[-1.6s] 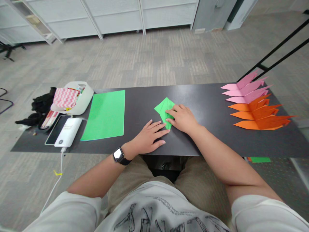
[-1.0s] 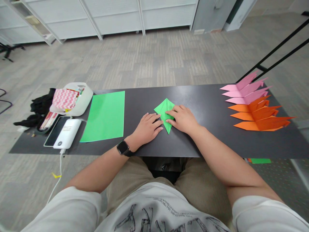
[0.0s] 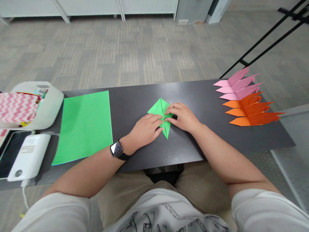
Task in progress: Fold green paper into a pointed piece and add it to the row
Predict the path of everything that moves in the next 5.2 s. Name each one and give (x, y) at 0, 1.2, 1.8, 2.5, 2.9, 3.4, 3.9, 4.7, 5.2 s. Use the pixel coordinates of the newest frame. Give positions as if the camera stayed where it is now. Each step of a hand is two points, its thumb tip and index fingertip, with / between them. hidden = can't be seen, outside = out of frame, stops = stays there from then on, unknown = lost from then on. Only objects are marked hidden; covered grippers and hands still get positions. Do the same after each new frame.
left hand: (163, 128)/(163, 124) (161, 127)/(164, 126) (162, 127)/(167, 121) stops
right hand: (166, 119)/(165, 116) (168, 118)/(164, 114) (168, 118)/(162, 112) (168, 110)/(162, 106) (176, 120)/(170, 118) (176, 130)/(167, 126) (175, 136)/(165, 132) (175, 143)/(165, 139) (175, 143)/(166, 138)

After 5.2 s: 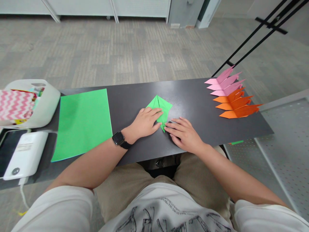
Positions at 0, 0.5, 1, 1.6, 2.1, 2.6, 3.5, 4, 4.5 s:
left hand: (161, 123)/(164, 114) (161, 123)/(164, 113) (160, 119)/(162, 111) (160, 120)/(160, 104) (159, 118)/(159, 105) (162, 124)/(161, 111) (162, 127)/(164, 119) stops
right hand: (172, 135)/(163, 131) (168, 116)/(162, 111) (166, 121)/(161, 115) (166, 121)/(160, 113) (167, 121)/(160, 114) (166, 126)/(162, 115) (166, 106)/(164, 102) (166, 114)/(163, 103) (166, 110)/(163, 101)

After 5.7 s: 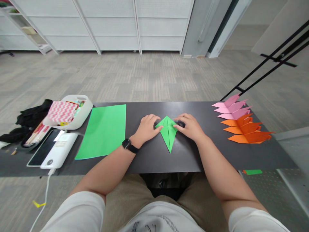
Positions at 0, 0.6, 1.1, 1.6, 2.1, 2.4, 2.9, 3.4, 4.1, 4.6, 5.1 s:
folded green paper: (168, 131) (171, 134) (170, 134) (170, 135) (170, 134) (171, 135) (180, 100) (166, 137) (162, 129) stops
left hand: (162, 126)/(161, 121) (162, 126)/(166, 121) (162, 128)/(166, 119) (164, 126)/(164, 117) (166, 138)/(166, 123) (166, 138)/(166, 120) (142, 111)/(146, 105) (165, 134)/(165, 130) (161, 134)/(161, 130) (167, 142)/(163, 137) (166, 139)/(163, 137)
right hand: (175, 126)/(174, 121) (170, 126)/(170, 122) (169, 133)/(167, 127) (169, 133)/(167, 127) (171, 123)/(171, 121) (172, 127)/(174, 127) (190, 109)/(186, 108) (182, 146)/(169, 141) (170, 139)/(163, 136) (178, 134)/(171, 131) (176, 133)/(170, 130)

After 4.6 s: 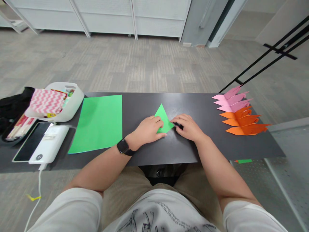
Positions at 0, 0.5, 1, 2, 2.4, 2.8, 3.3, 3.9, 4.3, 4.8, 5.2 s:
left hand: (166, 135)/(162, 129) (165, 131)/(162, 130) (161, 130)/(164, 128) (163, 136)/(165, 124) (163, 138)/(165, 125) (162, 134)/(164, 130) (164, 134)/(164, 129) (164, 135)/(164, 128) (163, 138)/(164, 127) (164, 134)/(163, 128) (164, 134)/(162, 129)
right hand: (177, 127)/(170, 123) (175, 126)/(169, 122) (172, 122)/(170, 124) (169, 121)/(168, 122) (167, 120)/(167, 121) stops

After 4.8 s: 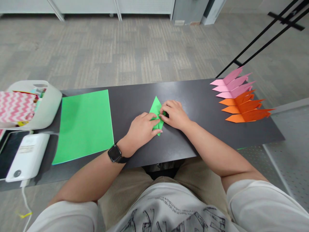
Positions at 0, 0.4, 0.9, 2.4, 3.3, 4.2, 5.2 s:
left hand: (160, 131)/(159, 124) (160, 130)/(158, 124) (159, 128)/(158, 122) (160, 129)/(160, 119) stops
right hand: (161, 115)/(162, 115) (160, 115)/(161, 114) (160, 115)/(161, 114) (167, 125)/(162, 120) (168, 124)/(162, 120) (173, 129)/(161, 125) (173, 135)/(160, 129)

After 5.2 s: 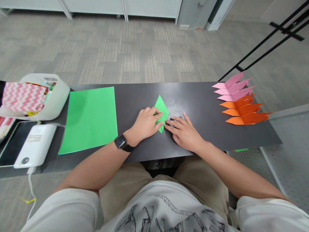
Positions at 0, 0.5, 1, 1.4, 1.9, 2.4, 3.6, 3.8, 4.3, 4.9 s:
left hand: (162, 123)/(163, 115) (161, 122)/(163, 115) (163, 127)/(162, 115) (163, 129)/(163, 115) (163, 129)/(163, 115) (163, 129)/(163, 115) (162, 127)/(163, 118) (160, 127)/(162, 117) (160, 126)/(164, 117) (150, 117)/(157, 118)
right hand: (175, 133)/(163, 127) (173, 137)/(162, 131) (178, 129)/(166, 124) (177, 124)/(166, 120) (175, 121)/(165, 116) (178, 117)/(170, 111) (163, 125)/(166, 115) (166, 120)/(167, 114) (162, 126)/(162, 118) (171, 121)/(164, 115)

